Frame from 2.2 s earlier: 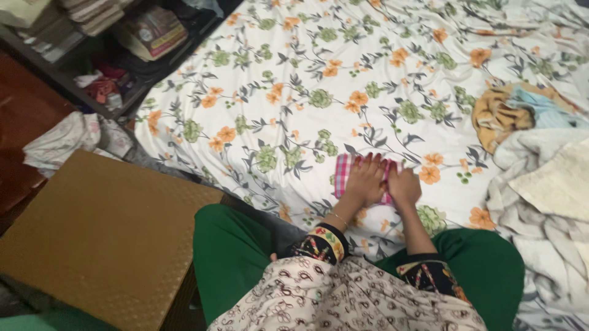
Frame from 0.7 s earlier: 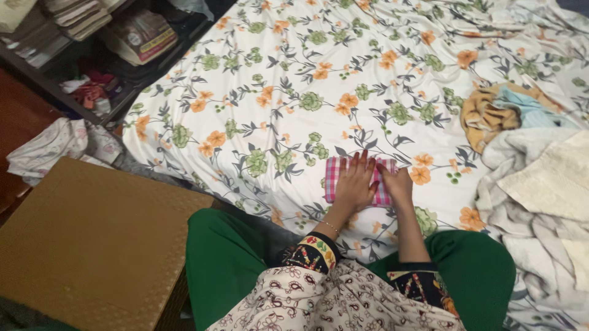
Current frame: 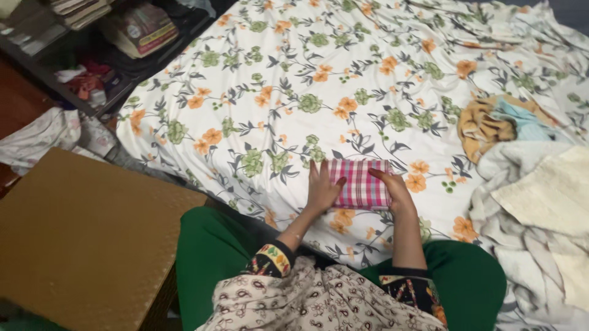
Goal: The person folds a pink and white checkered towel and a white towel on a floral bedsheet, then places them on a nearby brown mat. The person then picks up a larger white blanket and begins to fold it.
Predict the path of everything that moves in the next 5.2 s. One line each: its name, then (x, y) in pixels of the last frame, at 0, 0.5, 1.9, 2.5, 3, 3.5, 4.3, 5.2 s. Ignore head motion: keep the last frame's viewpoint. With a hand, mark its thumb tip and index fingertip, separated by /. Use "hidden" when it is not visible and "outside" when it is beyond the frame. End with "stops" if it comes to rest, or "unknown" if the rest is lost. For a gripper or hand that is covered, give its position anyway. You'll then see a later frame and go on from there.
pink and white checkered towel: (359, 184) (294, 176) (64, 292) (48, 306) (52, 305) (70, 302) (107, 309) (107, 309)
small cream-white towel: (549, 191) (549, 191) (549, 191) (549, 191) (549, 191) (549, 191) (549, 191) (565, 190)
left hand: (347, 180)/(327, 161) (278, 170)/(280, 167) (89, 276)/(57, 293) (111, 269)/(78, 275) (121, 269)/(86, 275) (131, 276)/(95, 277) (345, 208)/(347, 192) (483, 208)/(498, 177)
right hand: (371, 172)/(370, 174) (319, 169)/(321, 159) (133, 267)/(126, 254) (129, 278)/(119, 267) (175, 225)/(181, 202) (186, 227)/(202, 214) (400, 204)/(413, 200) (518, 196)/(530, 192)

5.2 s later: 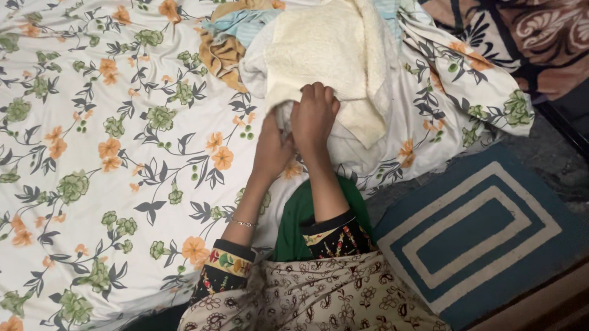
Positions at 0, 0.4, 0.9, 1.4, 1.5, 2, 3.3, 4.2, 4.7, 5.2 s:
small cream-white towel: (322, 64) (315, 92) (176, 203) (124, 315) (137, 321) (154, 227) (163, 229) (153, 226) (183, 235) (173, 238)
left hand: (291, 135)/(274, 103) (231, 144)/(233, 122) (121, 262)/(114, 251) outside outside (44, 241)/(15, 240) (134, 316)/(137, 298) (111, 316)/(116, 322) (124, 295)/(133, 300) (114, 293)/(121, 296)
right hand: (299, 104)/(301, 94) (240, 143)/(237, 132) (223, 209)/(219, 208) (215, 207)/(202, 203) (222, 203)/(214, 195) (161, 123)/(164, 106) (266, 195)/(258, 198) (248, 176)/(247, 177) (235, 172)/(243, 172) (218, 171)/(224, 167)

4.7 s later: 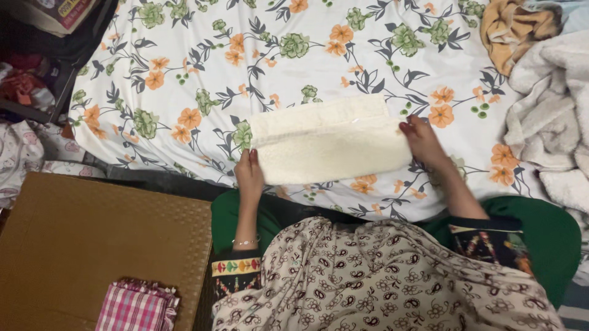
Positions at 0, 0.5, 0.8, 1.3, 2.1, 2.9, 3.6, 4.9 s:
small cream-white towel: (329, 141) (323, 137) (321, 138) (321, 136) (324, 134) (321, 132) (352, 143) (347, 142)
left hand: (254, 149)/(254, 158) (250, 142)/(249, 148) (251, 141)/(250, 148) (249, 131)/(248, 140) (264, 129)/(252, 123) (257, 119)/(253, 124) (279, 122)/(276, 120) (295, 151)/(293, 137)
right hand: (402, 123)/(405, 128) (392, 111)/(397, 112) (388, 113)/(393, 114) (384, 102)/(391, 105) (383, 96)/(387, 100) (378, 89)/(386, 96) (411, 112)/(426, 116) (399, 123)/(417, 99)

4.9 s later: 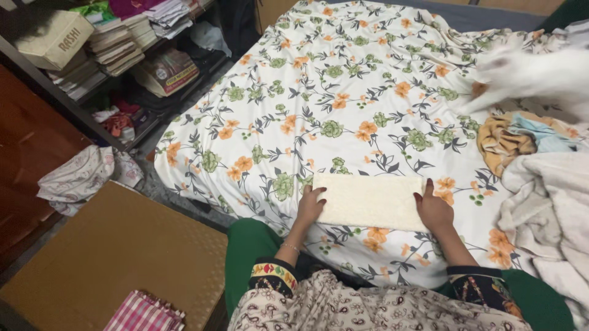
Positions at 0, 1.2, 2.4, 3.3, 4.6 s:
small cream-white towel: (370, 201) (370, 203) (371, 199) (368, 186) (375, 188)
left hand: (325, 200)/(325, 188) (343, 208)/(341, 186) (334, 226)/(346, 196) (312, 178)/(308, 180) (343, 201)/(350, 177)
right hand: (416, 194)/(432, 178) (369, 202)/(374, 183) (382, 234)/(389, 193) (426, 207)/(427, 201) (379, 204)/(391, 176)

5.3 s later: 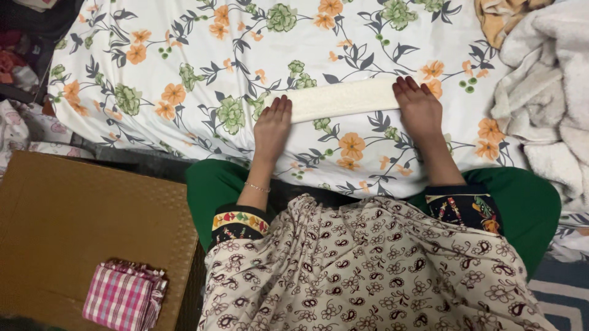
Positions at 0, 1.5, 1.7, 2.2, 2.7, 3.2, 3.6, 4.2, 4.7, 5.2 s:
small cream-white towel: (341, 99) (350, 118) (352, 117) (355, 120) (344, 116) (347, 119) (346, 119) (337, 122) stops
left hand: (283, 117)/(286, 100) (345, 143)/(340, 108) (347, 143)/(341, 111) (355, 149)/(344, 115) (386, 141)/(387, 110) (389, 142)/(392, 111) (389, 142)/(394, 112) (388, 108)/(392, 98) (407, 118)/(407, 98) (403, 91)/(402, 101)
right hand: (408, 100)/(396, 84) (340, 128)/(347, 99) (351, 123)/(364, 94) (381, 127)/(393, 96) (393, 122)/(399, 111) (404, 108)/(414, 108) (406, 108)/(417, 106) (401, 110)/(410, 100) (405, 105)/(420, 101) (407, 110)/(414, 101)

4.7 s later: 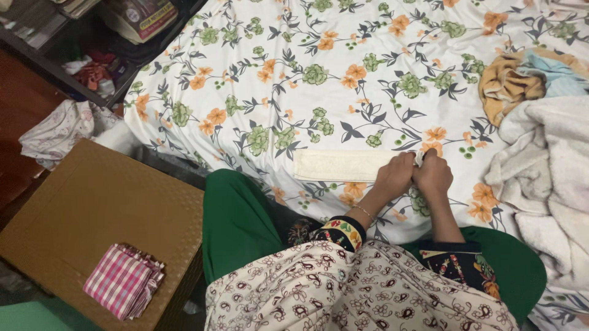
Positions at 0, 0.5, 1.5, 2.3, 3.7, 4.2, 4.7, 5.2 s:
small cream-white towel: (354, 166) (353, 166) (350, 166) (339, 167) (332, 170) (337, 167) (340, 164) (343, 163)
left hand: (412, 172)/(414, 156) (414, 151)/(413, 159) (413, 157)/(411, 149) (406, 164)/(399, 161) (379, 180)/(384, 161) (381, 186)/(385, 169) (379, 193)/(386, 177) (387, 190)/(387, 179)
right hand: (413, 162)/(427, 160) (414, 167)/(422, 160) (407, 184)/(406, 175) (401, 168)/(409, 173) (389, 165)/(393, 161) (386, 170)/(392, 161) (387, 171)/(389, 163) (395, 167)/(388, 148)

